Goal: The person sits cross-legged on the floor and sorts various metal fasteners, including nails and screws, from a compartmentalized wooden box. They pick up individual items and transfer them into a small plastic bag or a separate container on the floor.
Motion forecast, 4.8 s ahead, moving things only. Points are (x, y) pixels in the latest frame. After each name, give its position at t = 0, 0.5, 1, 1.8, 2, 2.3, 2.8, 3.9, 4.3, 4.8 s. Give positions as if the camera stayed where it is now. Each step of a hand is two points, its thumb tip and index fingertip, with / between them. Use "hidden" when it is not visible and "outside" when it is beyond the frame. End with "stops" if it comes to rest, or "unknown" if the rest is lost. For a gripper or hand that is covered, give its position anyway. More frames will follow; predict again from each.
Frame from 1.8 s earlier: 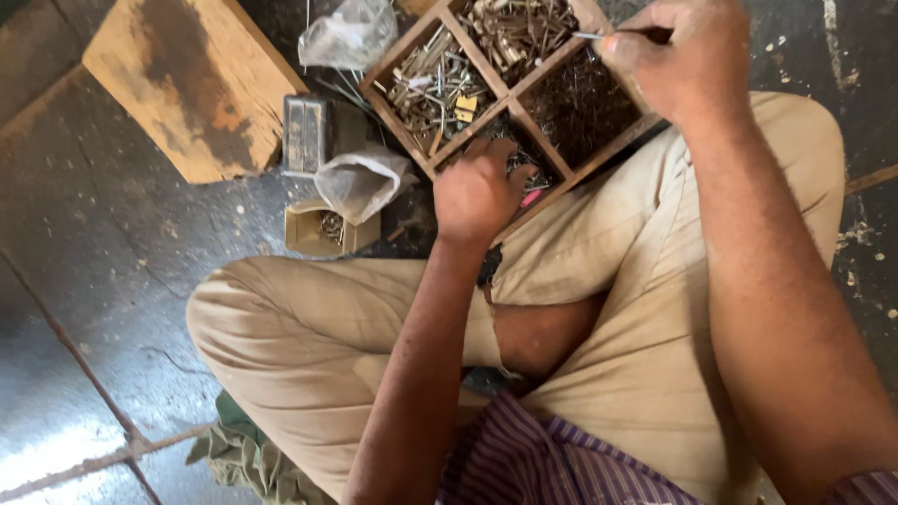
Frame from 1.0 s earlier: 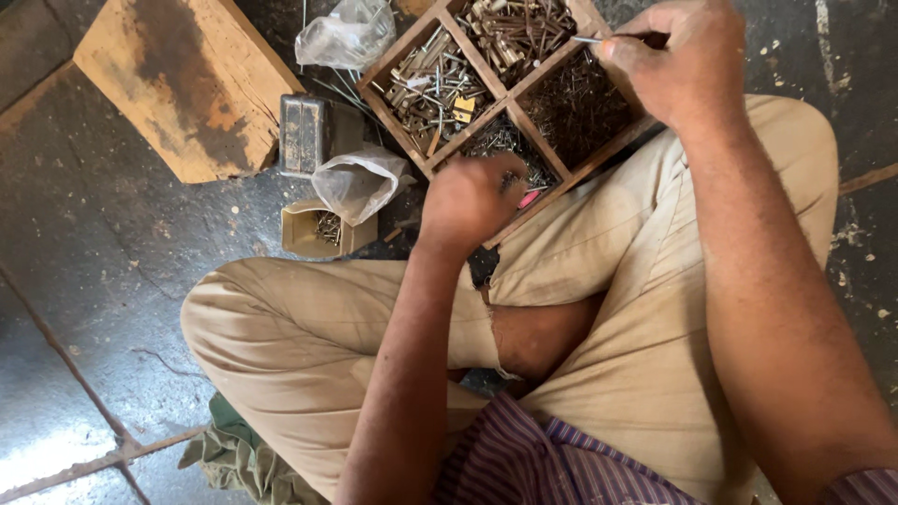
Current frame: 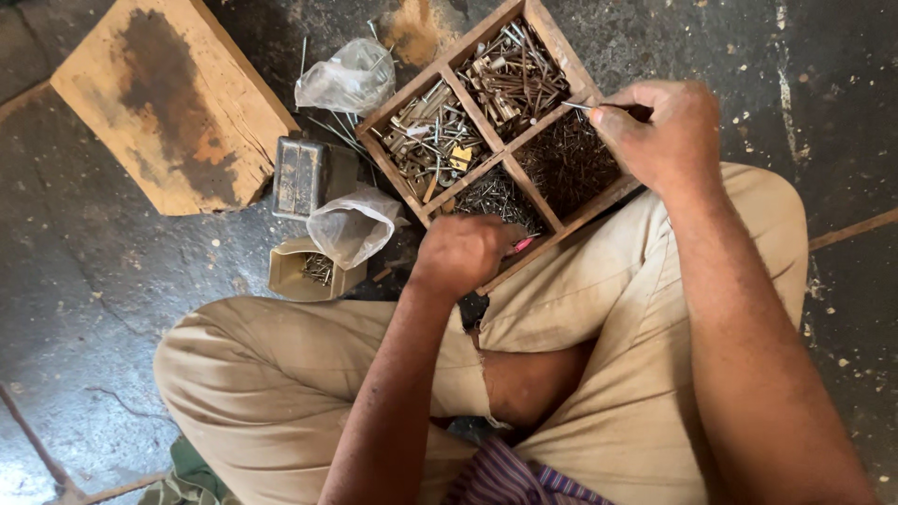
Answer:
pink plastic piece: (522, 244) (535, 241) (538, 235) (465, 132) stops
left hand: (498, 233)/(513, 225) (507, 234)/(519, 224) (516, 231)/(524, 228) (496, 231)/(495, 237) (492, 247)/(490, 251) (493, 252)/(490, 249) (495, 241)/(484, 225) (440, 174)/(423, 145) (477, 220)/(478, 214) (444, 193)/(457, 167)

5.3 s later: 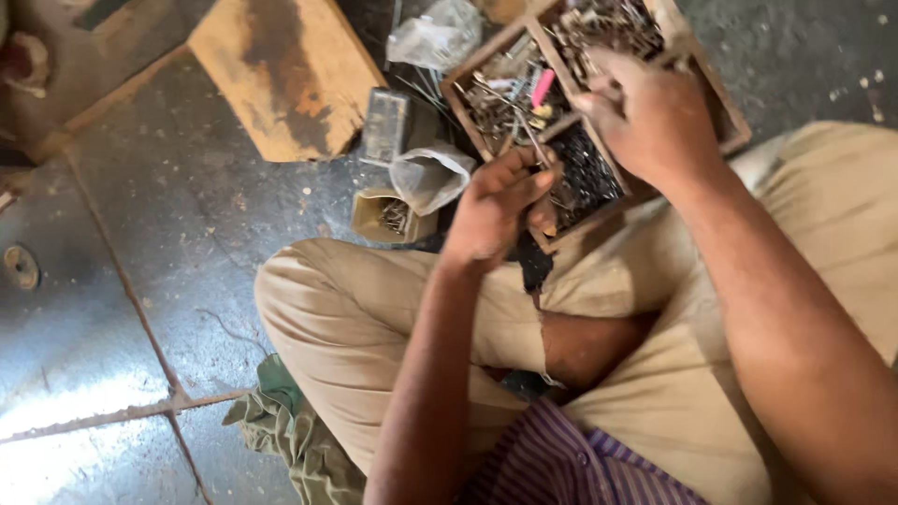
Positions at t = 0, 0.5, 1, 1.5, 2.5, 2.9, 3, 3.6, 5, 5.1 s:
thin metal rod: hidden hidden (577, 129) (580, 131) (585, 134) (589, 130) (589, 129) (595, 122) stops
left hand: (551, 175)/(558, 165) (514, 133)/(514, 109) (531, 168)/(532, 173) (539, 185)/(528, 188) (543, 201)/(543, 207) (538, 173)/(520, 178) (541, 184)/(534, 193) (550, 179)/(549, 178) (567, 188)/(555, 190) (557, 189)/(554, 196)
right hand: (578, 93)/(587, 65) (609, 141)/(607, 111) (614, 130)/(606, 118) (588, 142)/(609, 147) (595, 132)/(605, 128) (606, 131)/(614, 119) (604, 125)/(616, 119) (604, 116)/(614, 108) stops

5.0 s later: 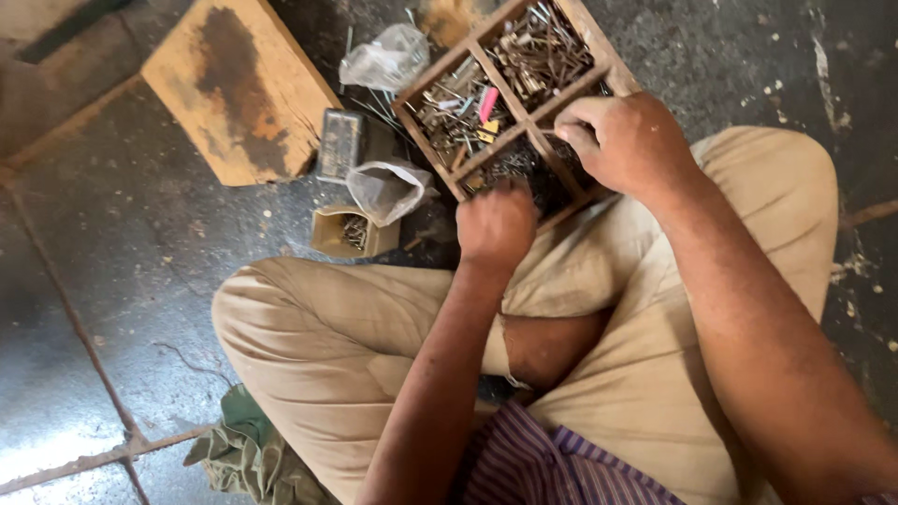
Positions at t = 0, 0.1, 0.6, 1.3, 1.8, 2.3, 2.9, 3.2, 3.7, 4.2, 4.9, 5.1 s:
wooden compartment box: (526, 122) (526, 122) (526, 122) (524, 120) (529, 74) (516, 100) (534, 95) (523, 105) (532, 108) stops
thin metal rod: (549, 130) (550, 132) (548, 130) (576, 109) (594, 112) (573, 131) (551, 151) (541, 160) (588, 123) (588, 112) (578, 115) (578, 113)
left hand: (529, 197)/(517, 199) (519, 198)/(517, 205) (534, 202)/(521, 196) (540, 188)/(537, 172) (559, 143)/(545, 135) (491, 192)/(459, 195) (527, 209)/(466, 180) (495, 200)/(454, 181) (491, 186)/(488, 181) (466, 133)/(451, 117) (504, 182)/(482, 181) (481, 138)/(461, 130)
right hand: (557, 129)/(567, 122) (558, 129)/(565, 123) (557, 130)/(568, 124) (601, 104)/(599, 97) (615, 116)/(613, 114) (505, 178)/(514, 146) (510, 171)/(537, 109) (556, 157)/(580, 104) (610, 116)/(624, 85) (615, 110)/(621, 88) (601, 110)/(601, 99) (601, 107)/(600, 101)

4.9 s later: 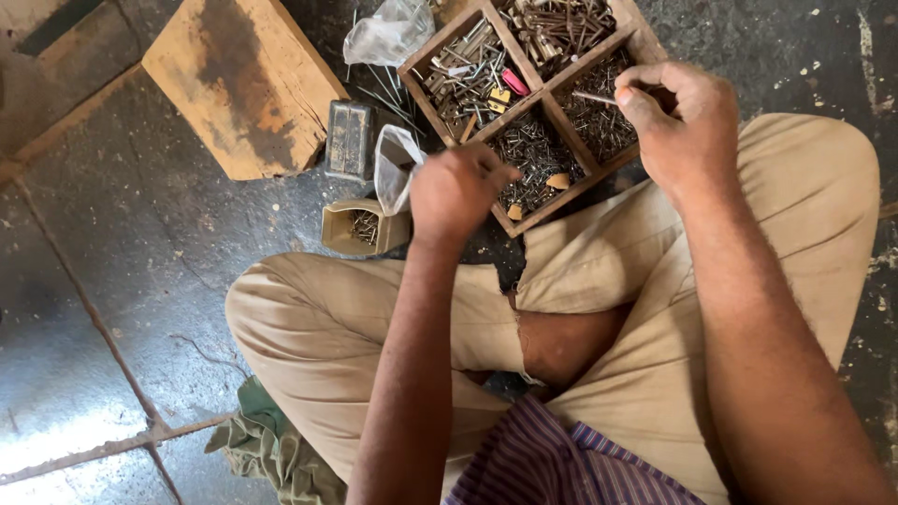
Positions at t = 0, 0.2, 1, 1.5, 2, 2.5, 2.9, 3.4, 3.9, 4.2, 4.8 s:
left hand: (516, 172)/(493, 170) (491, 124)/(470, 117) (496, 122)/(486, 115) (500, 155)/(496, 169) (506, 162)/(502, 170) (512, 170)/(503, 149) (499, 170)/(505, 158) (493, 125)/(498, 111) (518, 156)/(512, 147) (513, 157)/(516, 148) (506, 158)/(498, 134)

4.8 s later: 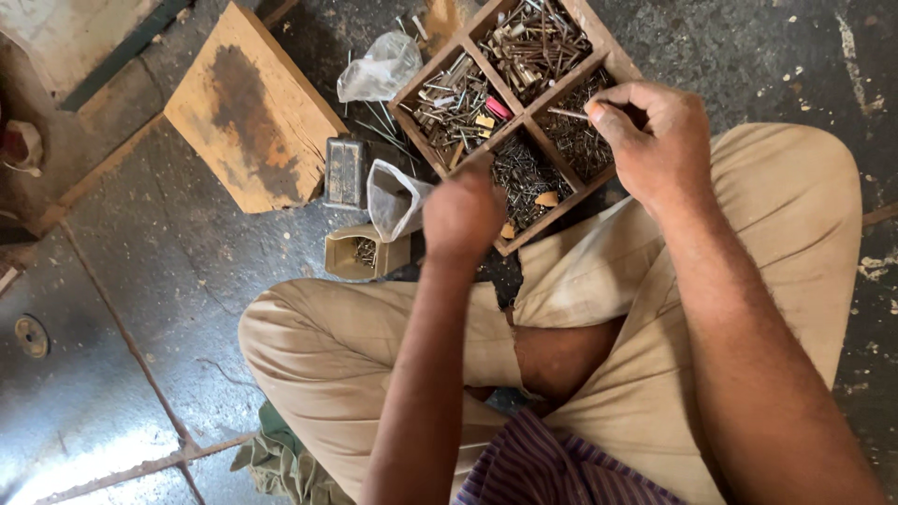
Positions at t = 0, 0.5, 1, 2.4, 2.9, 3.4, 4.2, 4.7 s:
left hand: (491, 180)/(482, 158) (512, 194)/(501, 181) (488, 178)/(493, 173) (510, 184)/(509, 182) (490, 169)/(493, 162) (501, 187)/(491, 191) (508, 196)/(500, 199) (513, 206)/(501, 198)

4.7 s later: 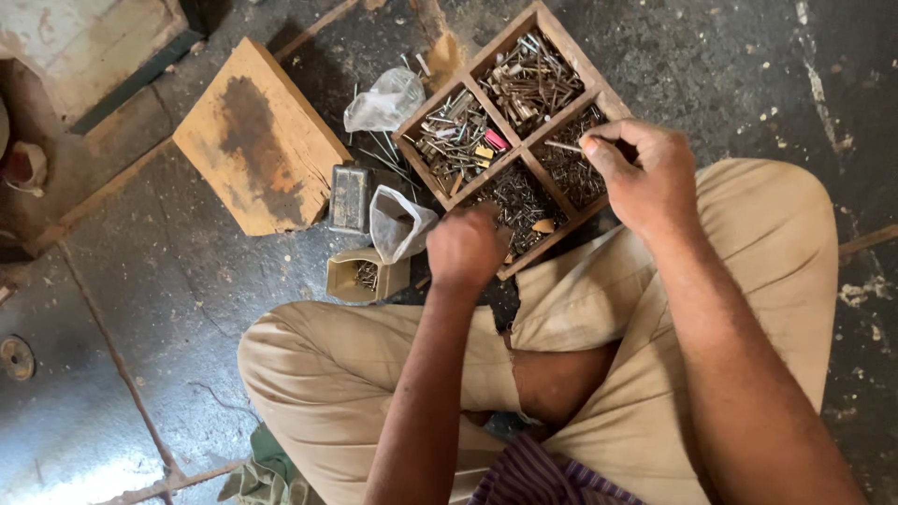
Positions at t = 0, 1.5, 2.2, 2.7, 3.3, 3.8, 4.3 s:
left hand: (505, 231)/(494, 223) (486, 181)/(485, 161) (505, 214)/(498, 227) (475, 170)/(465, 169) (489, 210)/(491, 214) (494, 202)/(486, 204) (481, 200)/(488, 196)

